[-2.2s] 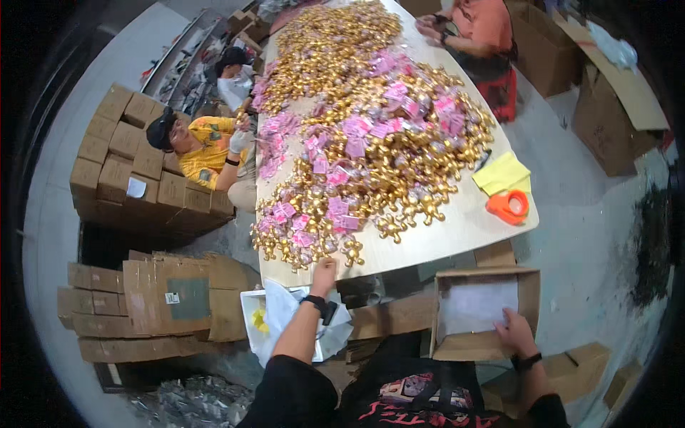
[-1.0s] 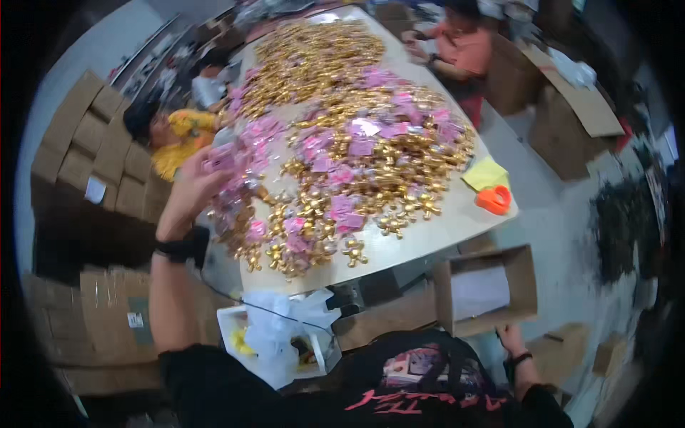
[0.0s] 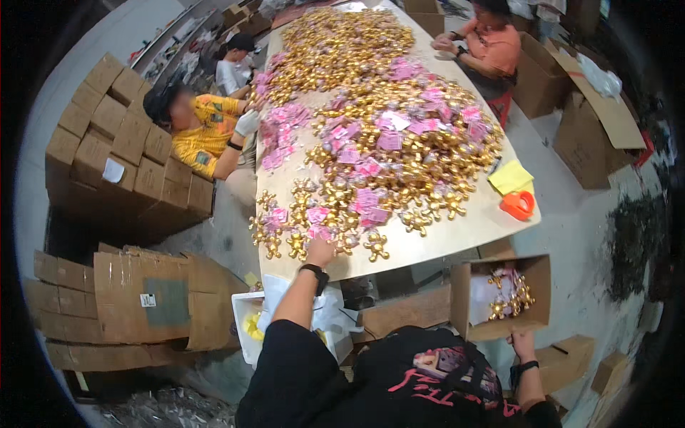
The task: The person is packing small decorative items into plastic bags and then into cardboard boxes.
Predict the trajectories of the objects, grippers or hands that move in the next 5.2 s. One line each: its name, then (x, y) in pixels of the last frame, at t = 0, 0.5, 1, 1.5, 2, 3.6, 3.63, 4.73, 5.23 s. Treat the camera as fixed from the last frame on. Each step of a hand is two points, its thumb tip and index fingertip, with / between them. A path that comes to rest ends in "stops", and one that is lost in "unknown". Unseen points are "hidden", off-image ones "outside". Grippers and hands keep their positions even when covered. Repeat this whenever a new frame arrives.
bunch of bagged gold ornaments with pink labels: (271, 227) (272, 212) (268, 216) (358, 223) (494, 303) hidden hidden hidden hidden
bunch of bagged gold ornaments with pink labels: (312, 223) (312, 223) (312, 223) (312, 223) (312, 223) (522, 252) (524, 259) (502, 294) (502, 294)
bunch of bagged gold ornaments with pink labels: (352, 160) (352, 160) (352, 160) (352, 160) (352, 160) (352, 160) (352, 160) (356, 162) (356, 140)
left hand: (345, 245)/(333, 234) (291, 224)/(291, 209) (254, 205)/(255, 201) (309, 229)/(326, 200) (446, 279)/(447, 264) (536, 271)/(534, 261) (535, 283)/(532, 274) (378, 181)/(350, 164) (357, 137)/(358, 136)
right hand: (515, 330)/(512, 340) (529, 352)/(529, 358) (513, 344)/(514, 348) (495, 334)/(498, 341) (501, 333)/(503, 342) (506, 315)/(499, 327) (505, 315)/(498, 327) (540, 291)/(553, 287) (506, 334)/(514, 325)

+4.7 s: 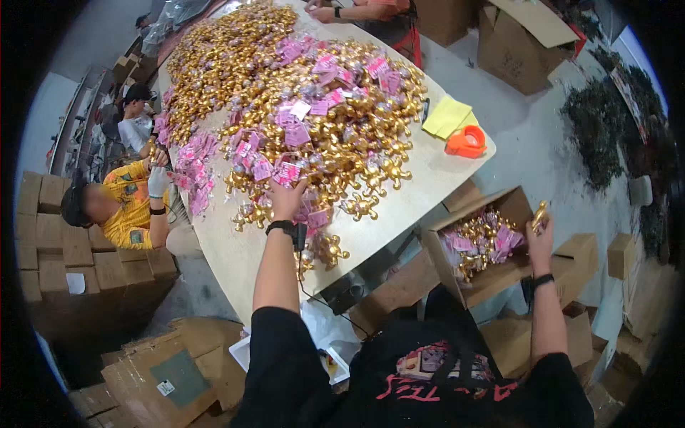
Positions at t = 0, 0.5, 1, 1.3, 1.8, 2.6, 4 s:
open cardboard packing box: (484, 247) (484, 247) (484, 247) (482, 242) (490, 244) (491, 246) (471, 239)
bunch of bagged gold ornaments with pink labels: (270, 175) (259, 152) (205, 87) (489, 167) (509, 250) (499, 244) (481, 235)
left hand: (303, 183)/(268, 177) (260, 148)/(261, 145) (94, 49)/(108, 31) (472, 5)/outside (495, 279)/(476, 272) (500, 285)/(490, 260) (492, 267)/(461, 240)
right hand: (524, 226)/(536, 215) (504, 281)/(510, 268) (506, 262)/(508, 253) (529, 234)/(539, 221) (533, 247)/(544, 230) (527, 228)/(529, 221) (497, 235)/(497, 235)

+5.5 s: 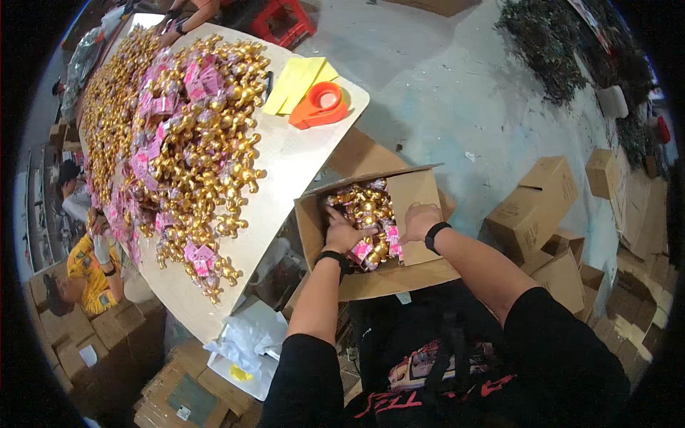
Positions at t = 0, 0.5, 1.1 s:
bunch of bagged gold ornaments with pink labels: (367, 224) (384, 222) (384, 222)
left hand: (374, 232)/(323, 210) (356, 248)/(307, 238) (393, 249)/(359, 199)

